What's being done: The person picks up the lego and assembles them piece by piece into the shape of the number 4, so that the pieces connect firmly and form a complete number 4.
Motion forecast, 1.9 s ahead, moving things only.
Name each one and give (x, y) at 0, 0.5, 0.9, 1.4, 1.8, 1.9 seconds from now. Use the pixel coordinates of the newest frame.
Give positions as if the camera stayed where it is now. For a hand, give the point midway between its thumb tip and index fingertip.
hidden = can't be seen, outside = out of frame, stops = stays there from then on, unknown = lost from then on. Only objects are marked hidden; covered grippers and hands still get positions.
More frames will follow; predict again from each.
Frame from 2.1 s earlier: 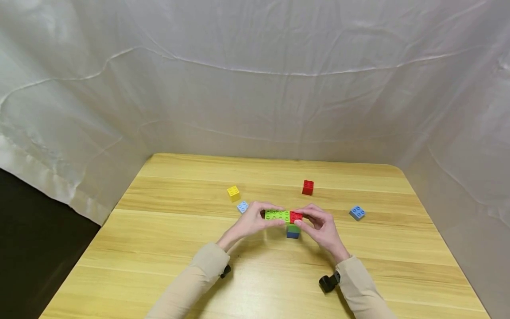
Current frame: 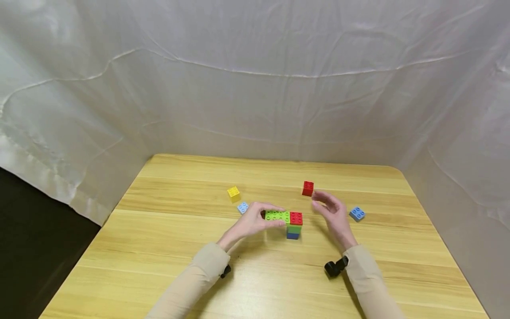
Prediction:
right hand: (316, 198) (321, 188) (320, 186) (317, 185) stops

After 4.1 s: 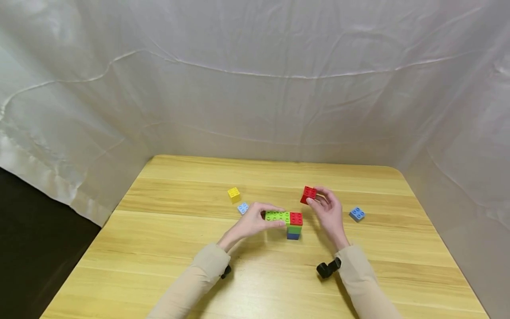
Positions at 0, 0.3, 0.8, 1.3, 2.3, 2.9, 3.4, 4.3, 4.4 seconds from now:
tall red lego brick: hidden (305, 202) (300, 211) stops

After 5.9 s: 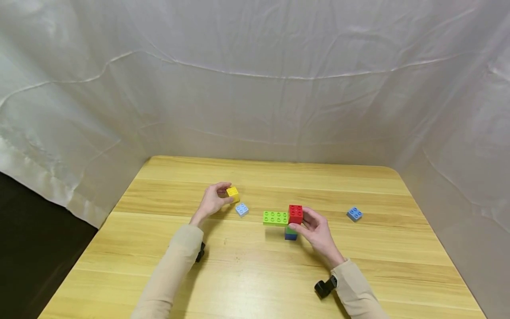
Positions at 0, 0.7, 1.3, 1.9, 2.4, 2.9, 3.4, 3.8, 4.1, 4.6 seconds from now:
yellow lego brick: (233, 193) (234, 188) (238, 187) (247, 191) (259, 201) (266, 208) stops
left hand: (233, 192) (236, 188) (242, 187) (249, 193) (261, 202) (269, 208) (271, 210) stops

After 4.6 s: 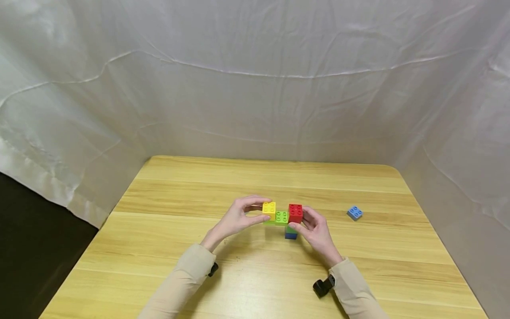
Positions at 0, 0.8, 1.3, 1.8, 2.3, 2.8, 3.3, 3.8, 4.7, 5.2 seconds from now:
blue lego brick: (355, 213) (355, 213) (355, 213) (355, 213) (355, 213) (355, 213) (355, 213) (355, 212) (354, 210) (342, 205)

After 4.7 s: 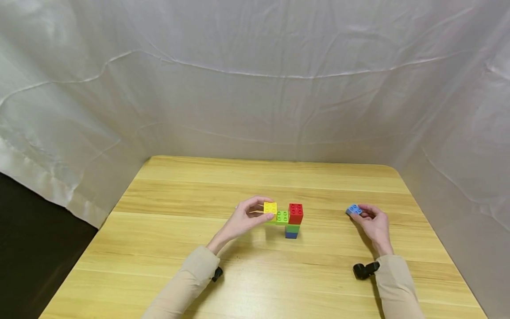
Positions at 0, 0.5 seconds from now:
blue lego brick: (354, 210) (342, 204)
right hand: (356, 209) (344, 204)

